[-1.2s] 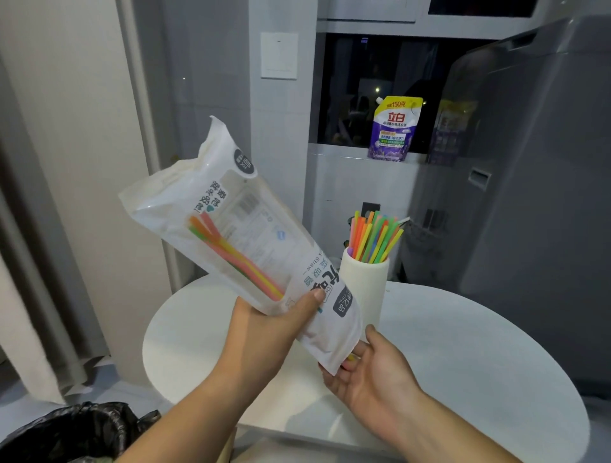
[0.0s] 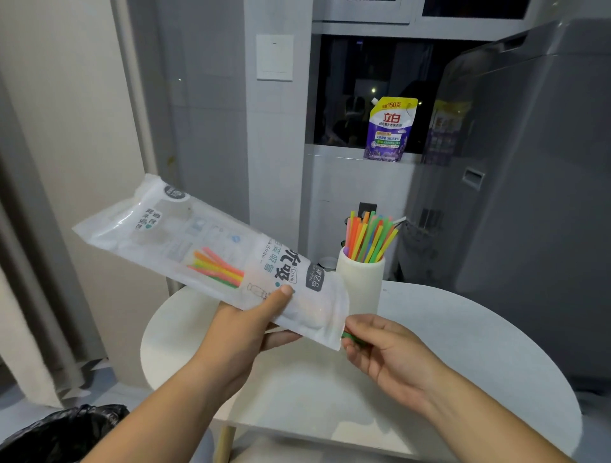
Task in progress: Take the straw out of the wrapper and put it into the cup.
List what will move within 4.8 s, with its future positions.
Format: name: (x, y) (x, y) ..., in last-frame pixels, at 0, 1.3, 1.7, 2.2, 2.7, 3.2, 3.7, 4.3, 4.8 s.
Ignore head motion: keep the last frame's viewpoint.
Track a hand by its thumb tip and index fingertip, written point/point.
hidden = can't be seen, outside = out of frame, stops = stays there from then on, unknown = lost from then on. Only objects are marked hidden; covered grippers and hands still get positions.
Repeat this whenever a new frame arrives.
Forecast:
white and clear plastic straw wrapper: (221, 261) (228, 286) (240, 291) (226, 291) (212, 293) (213, 291) (215, 290) stops
bunch of colorful straws: (277, 301) (326, 292) (356, 286) (414, 255) (470, 206) (454, 197) (428, 192) (391, 201) (375, 224)
left hand: (287, 289)/(291, 278) (286, 289)/(288, 275) (289, 290)/(293, 279) (275, 281)/(281, 276) (265, 280)/(269, 273) (267, 281)/(271, 273) stops
right hand: (342, 323)/(339, 326) (348, 286)/(334, 280) (364, 269)/(348, 276) (419, 236)/(403, 246) (487, 184)/(475, 193) (454, 179)/(449, 184) (429, 167)/(429, 176) (382, 181)/(386, 184) (357, 209)/(373, 196)

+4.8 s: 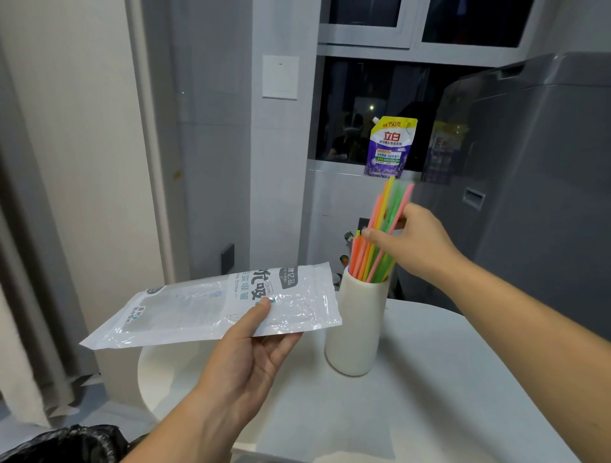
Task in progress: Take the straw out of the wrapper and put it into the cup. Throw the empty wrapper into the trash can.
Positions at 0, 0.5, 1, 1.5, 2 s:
white and clear plastic straw wrapper: (222, 306) (225, 305) (225, 306) (160, 330) outside
left hand: (276, 300)/(280, 291) (276, 299)/(281, 289) (276, 301)/(279, 290) (210, 328)/(225, 311) outside
right hand: (363, 229)/(378, 216) (356, 220)/(355, 219) (352, 239)/(357, 226) (309, 288)/(303, 307) (116, 431)/(125, 453)

